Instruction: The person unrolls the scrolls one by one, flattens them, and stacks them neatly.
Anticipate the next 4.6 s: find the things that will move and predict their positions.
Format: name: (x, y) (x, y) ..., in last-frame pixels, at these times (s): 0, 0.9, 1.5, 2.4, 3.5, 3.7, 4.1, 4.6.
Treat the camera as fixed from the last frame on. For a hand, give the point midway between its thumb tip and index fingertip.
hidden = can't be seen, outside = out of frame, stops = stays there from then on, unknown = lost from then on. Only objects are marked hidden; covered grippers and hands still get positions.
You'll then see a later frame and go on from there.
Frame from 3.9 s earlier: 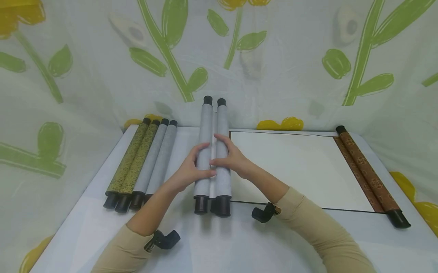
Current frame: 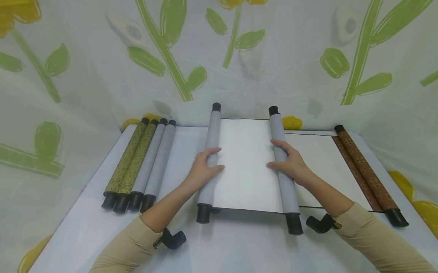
left hand: (220, 158) (216, 159) (211, 158) (206, 156) (201, 156) (200, 154) stops
right hand: (269, 153) (276, 153) (281, 152) (286, 151) (294, 151) (296, 150) (299, 150) (300, 151)

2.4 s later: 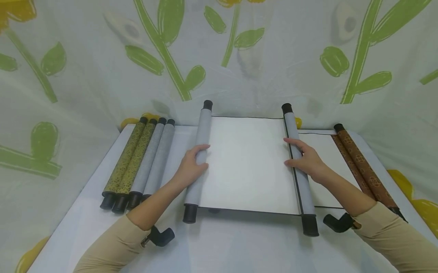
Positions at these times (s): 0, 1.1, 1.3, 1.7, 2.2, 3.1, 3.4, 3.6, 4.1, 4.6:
gray scroll with black end caps: (248, 163) (250, 163) (250, 163) (251, 164) (252, 164) (254, 164) (254, 163) (256, 163) (258, 163) (260, 164)
left hand: (205, 156) (200, 155) (199, 154) (199, 153) (196, 154) stops
right hand: (285, 151) (293, 150) (295, 149) (299, 149) (300, 150) (306, 150) (309, 149) (312, 149) (314, 149) (319, 149)

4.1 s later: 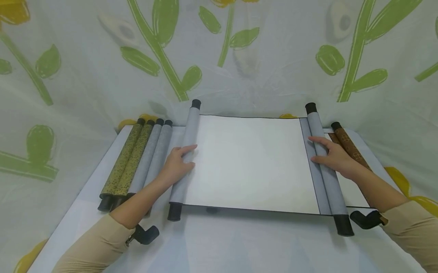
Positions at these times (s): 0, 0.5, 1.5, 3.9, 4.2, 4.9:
gray scroll with black end caps: (255, 163) (257, 164) (261, 165) (274, 163) stops
left hand: (191, 155) (192, 155) (194, 156) (206, 152) (204, 156) (197, 147)
right hand: (311, 148) (316, 148) (325, 149) (339, 151) (338, 150) (327, 143)

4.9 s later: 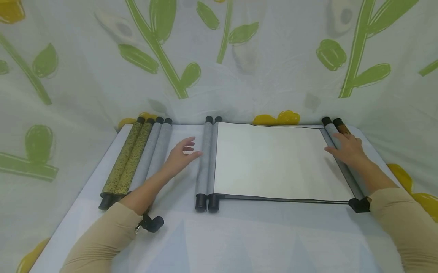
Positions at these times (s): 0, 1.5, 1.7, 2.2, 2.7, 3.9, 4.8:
gray scroll with black end caps: (151, 159) (151, 159) (151, 159) (151, 159) (151, 159) (159, 161) (162, 153)
left hand: (197, 145) (156, 149) (150, 151) (141, 156) (142, 161) (161, 172) (163, 164)
right hand: (329, 139) (271, 135) (259, 137) (225, 140) (194, 145) (167, 162) (163, 159)

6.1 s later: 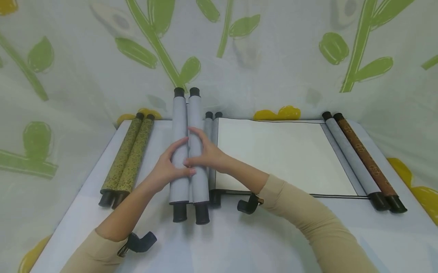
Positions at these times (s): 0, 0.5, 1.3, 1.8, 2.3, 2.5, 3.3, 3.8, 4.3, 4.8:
gray scroll with black end caps: (188, 151) (195, 155) (204, 153) (210, 153) (218, 151) (221, 152) (227, 152) (229, 152) (231, 156) (232, 155)
left hand: (189, 154) (191, 158) (192, 152) (201, 152) (202, 150) (207, 151) stops
right hand: (185, 144) (198, 145) (210, 143) (215, 144) (230, 142) (231, 142) (246, 141) (246, 142) (256, 141) (254, 142)

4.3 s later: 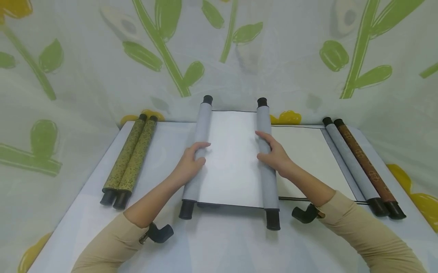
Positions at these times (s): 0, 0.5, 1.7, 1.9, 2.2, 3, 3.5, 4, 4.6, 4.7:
gray scroll with black end caps: (233, 158) (233, 157) (236, 157) (236, 158) (237, 158) (238, 156) (240, 157) stops
left hand: (204, 152) (206, 154) (200, 154) (197, 153) (198, 154) (194, 150) (194, 152) (188, 148) stops
right hand: (257, 144) (255, 145) (266, 144) (271, 143) (272, 143) (280, 142) (281, 143) (288, 141) stops

